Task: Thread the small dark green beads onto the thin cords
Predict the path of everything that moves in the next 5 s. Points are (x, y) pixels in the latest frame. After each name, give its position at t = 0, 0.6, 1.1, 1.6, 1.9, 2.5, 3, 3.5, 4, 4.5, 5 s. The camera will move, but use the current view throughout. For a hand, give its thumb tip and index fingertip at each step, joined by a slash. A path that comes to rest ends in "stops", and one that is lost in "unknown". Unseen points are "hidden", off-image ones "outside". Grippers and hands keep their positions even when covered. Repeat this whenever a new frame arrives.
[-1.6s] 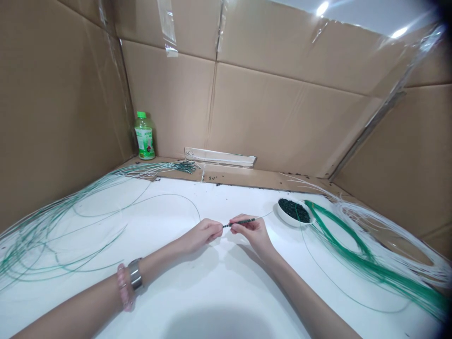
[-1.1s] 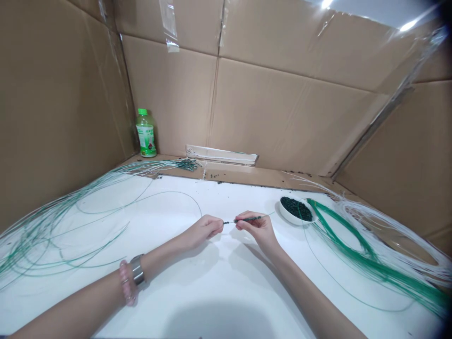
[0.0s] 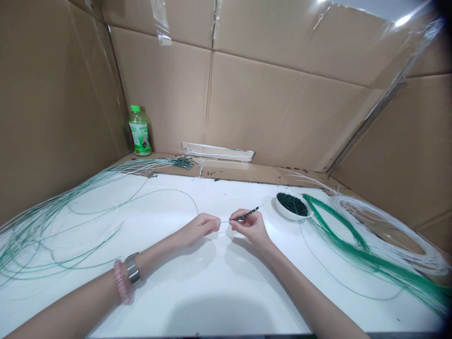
thin green cord with dark green beads: (225, 222) (227, 220) (229, 220) (228, 219) (229, 217) (218, 238) (215, 243) (213, 241) (214, 240) (216, 240) (219, 237)
left hand: (219, 223)/(205, 231) (221, 224)/(215, 236) (226, 225)/(226, 239) (224, 222)/(225, 234) (226, 222)/(226, 233) (234, 213)/(235, 225) (229, 217)/(226, 227) (228, 215)/(224, 224) (229, 215)/(225, 226) (232, 222)/(223, 229) (227, 210)/(234, 227)
right hand: (229, 223)/(230, 222) (247, 204)/(241, 205) (253, 201)/(242, 202) (247, 204)/(242, 202) (248, 204)/(247, 198) (232, 213)/(229, 215) (231, 212)/(231, 211) (230, 214)/(226, 217) (228, 219)/(229, 215) (229, 220)/(230, 220) (232, 217)/(233, 218)

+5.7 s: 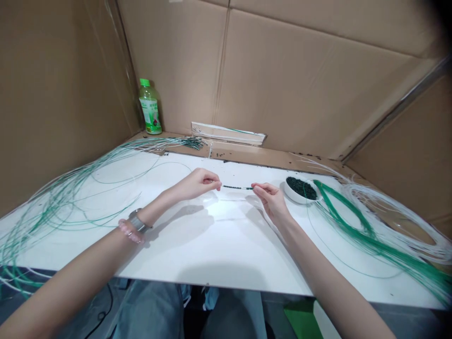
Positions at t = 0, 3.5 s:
left hand: (221, 185)/(218, 193) (377, 238)/(373, 229)
right hand: (258, 182)/(254, 183) (392, 217)/(393, 213)

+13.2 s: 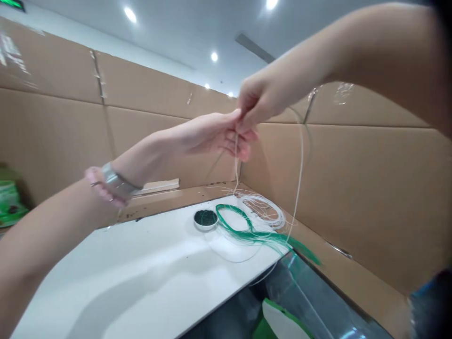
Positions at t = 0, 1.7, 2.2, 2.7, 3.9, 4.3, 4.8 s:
thin white cord: (302, 141) outside (50, 205) (108, 239) (117, 250) (114, 268) (105, 273)

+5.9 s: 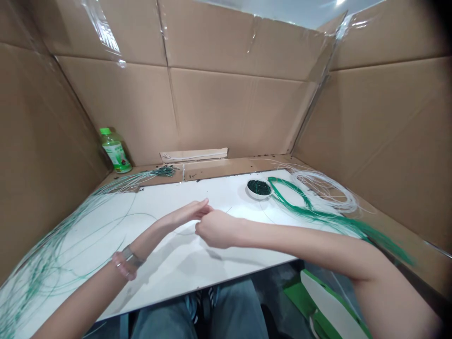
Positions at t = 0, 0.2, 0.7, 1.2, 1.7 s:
thin white cord: (177, 235) (178, 240) (180, 240) (175, 243) (156, 220)
left hand: (211, 199)/(218, 221) (225, 220)/(222, 233) (225, 224)/(223, 230) (223, 218)/(220, 226) (210, 212)/(210, 220)
right hand: (207, 236)/(208, 239) (210, 246)/(210, 251) (211, 249)/(211, 254) (204, 247)/(202, 252) (209, 212)/(209, 213)

